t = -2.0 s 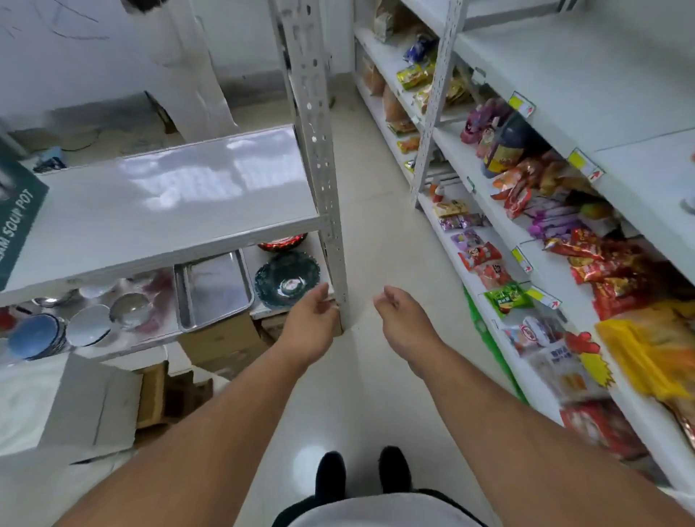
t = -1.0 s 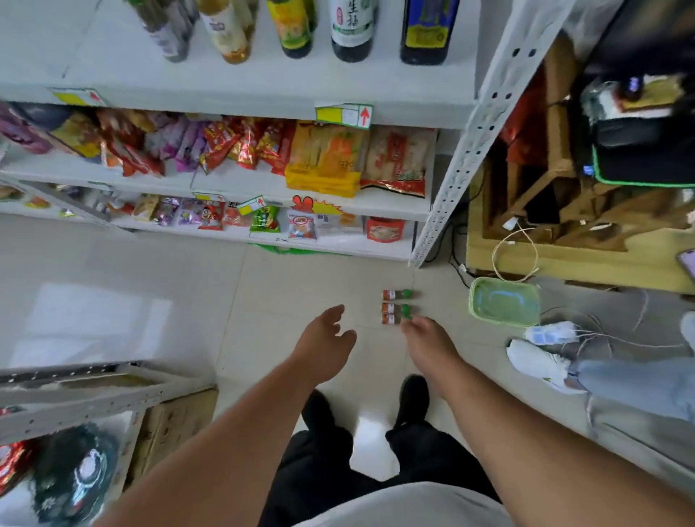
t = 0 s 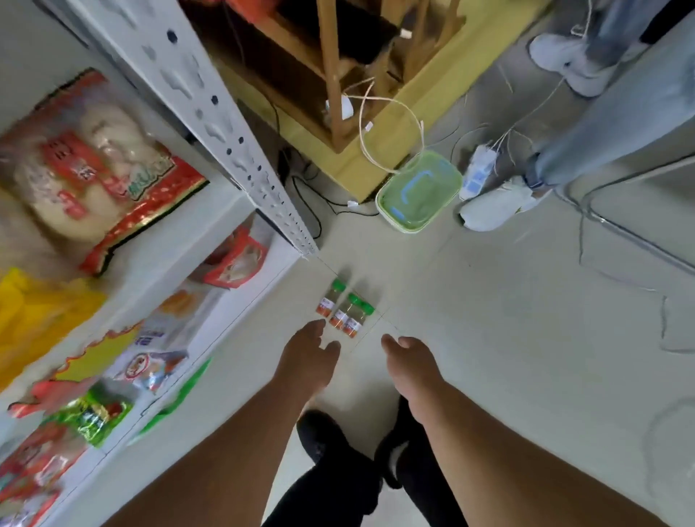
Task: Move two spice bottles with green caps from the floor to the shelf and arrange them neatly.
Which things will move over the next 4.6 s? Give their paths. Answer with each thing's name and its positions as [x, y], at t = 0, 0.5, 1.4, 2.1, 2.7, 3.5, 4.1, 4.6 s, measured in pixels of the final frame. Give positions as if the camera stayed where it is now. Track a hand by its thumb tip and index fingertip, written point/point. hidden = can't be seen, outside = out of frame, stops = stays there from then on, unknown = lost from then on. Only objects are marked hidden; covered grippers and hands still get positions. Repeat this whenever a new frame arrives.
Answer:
green-capped spice bottle with orange label: [358, 318] [358, 318] [369, 335] hidden hidden hidden hidden hidden
green-capped spice bottle with orange label: [345, 311] [345, 311] [352, 328] hidden hidden hidden hidden hidden
left hand: [336, 338]/[321, 316] [343, 325]/[342, 315] [354, 347]/[349, 334] unknown
right hand: [387, 336]/[397, 339] [361, 323]/[374, 330] [359, 349]/[360, 351] unknown

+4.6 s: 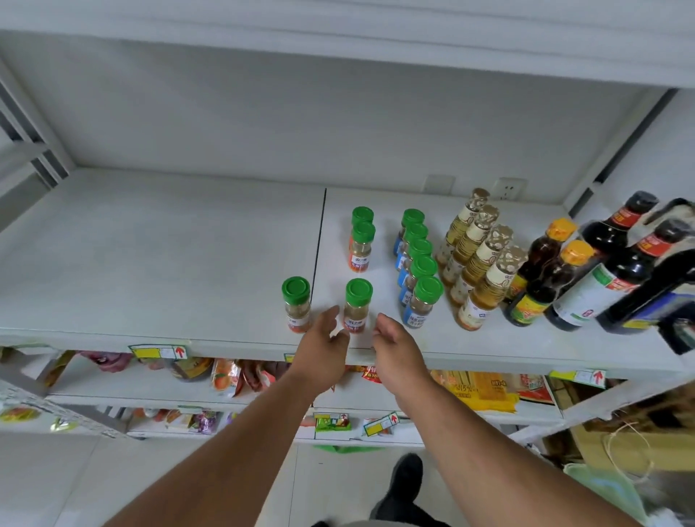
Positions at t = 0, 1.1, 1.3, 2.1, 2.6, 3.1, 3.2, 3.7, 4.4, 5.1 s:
green-capped spice bottle with orange label: [356, 305] [363, 273] [363, 265] [365, 257] stops
green-capped spice bottle with orange label: [296, 304] [296, 304] [296, 304] [296, 304] [296, 304] [334, 306] [344, 305] [354, 304] [365, 283] [366, 280]
left hand: [343, 331]/[336, 308] [347, 306]/[351, 279] [350, 298]/[352, 273] [349, 323]/[342, 295] [269, 341]/[267, 308] [314, 352]/[327, 308] [323, 350]/[337, 307] [334, 343]/[350, 310] [345, 323]/[360, 290] [347, 317]/[355, 284]
right hand: [377, 334]/[371, 315] [373, 304]/[358, 278] [373, 294]/[360, 272] [363, 306]/[366, 289] [321, 327]/[306, 322] [349, 336]/[325, 316] [357, 336]/[333, 315] [365, 334]/[351, 312] [377, 309]/[367, 282] [377, 306]/[362, 281]

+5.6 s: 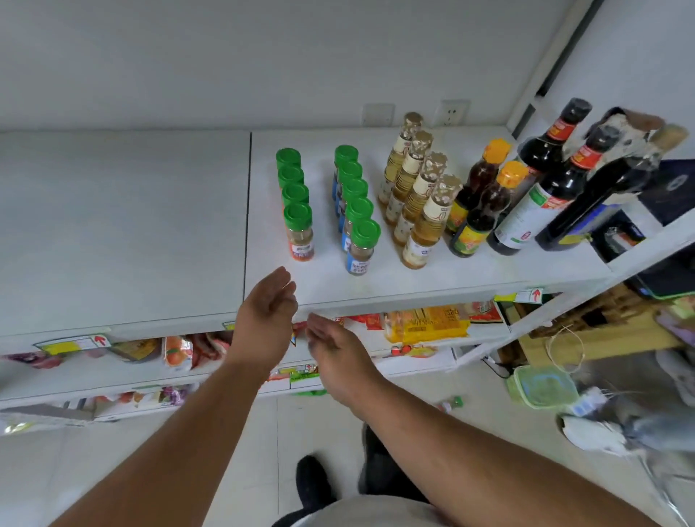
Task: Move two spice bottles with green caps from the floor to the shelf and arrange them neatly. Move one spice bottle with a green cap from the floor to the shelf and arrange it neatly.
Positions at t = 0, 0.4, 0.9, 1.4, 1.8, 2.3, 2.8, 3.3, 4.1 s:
green-capped spice bottle with orange label: [450, 404] [450, 404] [450, 404] [450, 404] [453, 406] [467, 409] [555, 403] [529, 377] [357, 320]
left hand: [289, 304]/[286, 273] [384, 376]/[382, 351] [506, 419]/[485, 399] [466, 406]/[455, 394] [446, 398]/[437, 388] [456, 401]/[446, 391] [518, 400]/[522, 402] [485, 406]/[460, 381] [320, 356]/[313, 342]
right hand: [311, 339]/[303, 315] [417, 404]/[408, 406] [535, 426]/[543, 445] [480, 406]/[479, 422] [451, 404]/[450, 410] [460, 405]/[464, 414] [546, 404]/[545, 419] [522, 393]/[519, 381] [340, 337]/[356, 322]

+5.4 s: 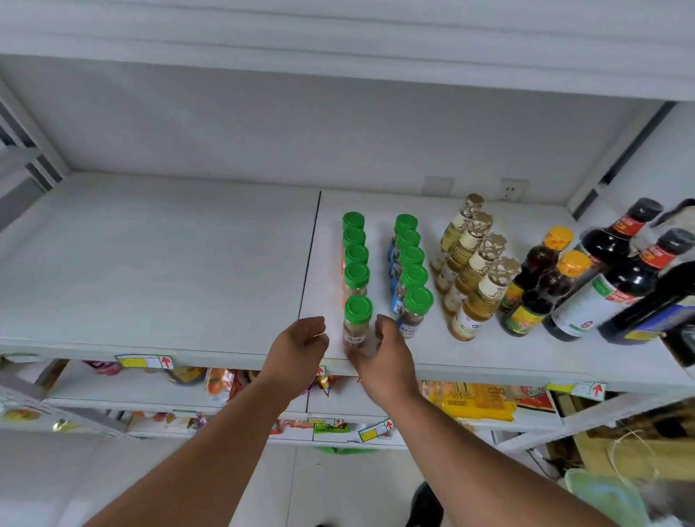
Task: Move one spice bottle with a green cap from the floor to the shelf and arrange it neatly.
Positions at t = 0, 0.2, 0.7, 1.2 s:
left hand: [324, 337]/[324, 320] [331, 346]/[334, 323] [339, 356]/[354, 322] [339, 348]/[363, 317]
right hand: [348, 346]/[370, 320] [370, 353]/[370, 329] [368, 343]/[361, 323] [371, 334]/[354, 320]

